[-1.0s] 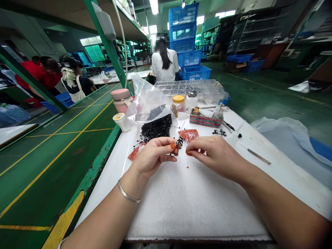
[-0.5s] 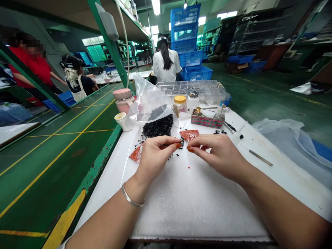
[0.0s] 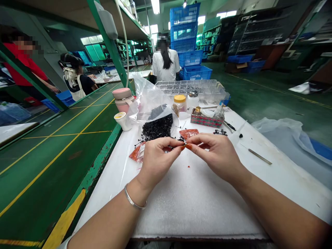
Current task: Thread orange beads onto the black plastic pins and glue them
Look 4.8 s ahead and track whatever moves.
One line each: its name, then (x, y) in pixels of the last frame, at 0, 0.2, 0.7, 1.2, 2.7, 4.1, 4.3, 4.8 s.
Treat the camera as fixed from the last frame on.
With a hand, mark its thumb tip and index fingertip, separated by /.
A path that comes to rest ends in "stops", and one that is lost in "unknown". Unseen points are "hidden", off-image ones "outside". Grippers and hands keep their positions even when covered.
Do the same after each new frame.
black plastic pin piece: (185, 144) (185, 144) (183, 145) (177, 142) (186, 146) (184, 148) (184, 148) (184, 145)
left hand: (185, 147)/(185, 145) (186, 146)/(186, 144) (186, 147)/(186, 148) (178, 141)/(178, 139) (186, 147)/(187, 148) (185, 150)/(185, 149) (186, 149)/(185, 150) (184, 146)/(184, 147)
right hand: (187, 144)/(184, 146) (188, 144)/(184, 144) (190, 146)/(184, 146) (195, 159)/(189, 164) (188, 145)/(188, 150) (186, 146)/(185, 148) (186, 147)/(185, 148) (189, 144)/(185, 140)

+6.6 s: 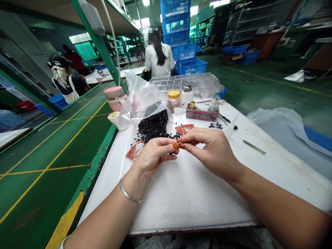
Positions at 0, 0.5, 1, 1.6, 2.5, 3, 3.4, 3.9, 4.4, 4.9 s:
right hand: (181, 143)/(177, 145) (182, 144)/(178, 145) (181, 143)/(177, 145) (181, 144)/(178, 142) (181, 143)/(179, 145) (203, 126)/(200, 127) (184, 138)/(179, 135) (182, 141)/(180, 140) stops

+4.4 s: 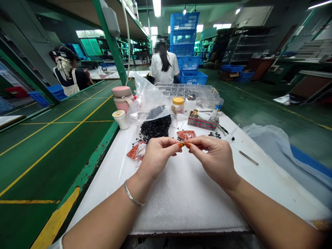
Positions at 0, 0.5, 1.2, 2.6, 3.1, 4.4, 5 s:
black plastic pin piece: (184, 144) (184, 143) (183, 143) (178, 139) (183, 143) (181, 141) (188, 145)
thin glue applicator stick: (234, 131) (234, 131) (234, 131) (225, 105) (203, 136) (233, 130) (233, 130)
left hand: (185, 144)/(186, 146) (184, 143)/(185, 145) (183, 143)/(184, 145) (179, 139)/(179, 141) (184, 142)/(184, 145) (181, 140)/(182, 142) (188, 148)/(190, 149)
right hand: (188, 144)/(184, 145) (188, 144)/(184, 145) (187, 143)/(184, 144) (229, 98)/(227, 101) (234, 123)/(222, 127) (225, 101)/(225, 99) (189, 144)/(187, 144)

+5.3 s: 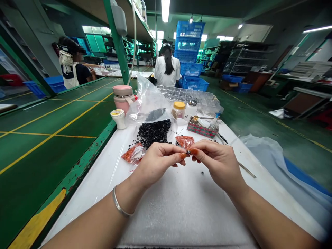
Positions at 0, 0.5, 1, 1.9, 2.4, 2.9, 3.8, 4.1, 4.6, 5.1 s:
left hand: (186, 155)/(192, 154) (187, 154)/(192, 155) (188, 155)/(193, 156) (188, 153)/(190, 161) (188, 154)/(189, 164) (188, 152)/(189, 161) (186, 153)/(187, 161) (187, 153)/(189, 160) (184, 150)/(185, 161) (185, 150)/(186, 158)

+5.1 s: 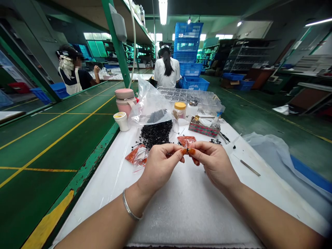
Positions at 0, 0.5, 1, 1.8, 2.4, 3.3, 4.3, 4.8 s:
black plastic pin piece: (187, 150) (187, 150) (187, 151) (187, 151) (188, 157) stops
left hand: (187, 150)/(188, 158) (188, 151)/(188, 160) (188, 151)/(187, 159) (189, 152)/(188, 160) (190, 150)/(187, 148) (189, 153)/(187, 149) (188, 151)/(185, 145) (189, 155)/(185, 144)
right hand: (189, 150)/(187, 153) (188, 150)/(187, 152) (188, 151)/(186, 152) (187, 151)/(186, 152) (187, 152)/(186, 153) (187, 157)/(187, 162) (186, 158)/(190, 166) (187, 160)/(190, 167)

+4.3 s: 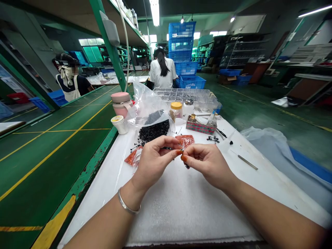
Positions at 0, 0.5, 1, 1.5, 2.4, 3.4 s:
left hand: (183, 150)/(180, 144) (184, 153)/(179, 143) (182, 150)/(180, 144) (180, 148)/(181, 145) (185, 153)/(186, 151) (184, 156)/(185, 155)
right hand: (181, 156)/(186, 164) (183, 158)/(186, 165) (183, 157)/(184, 160) (185, 151)/(184, 159) (188, 155)/(187, 162) (189, 157)/(186, 164)

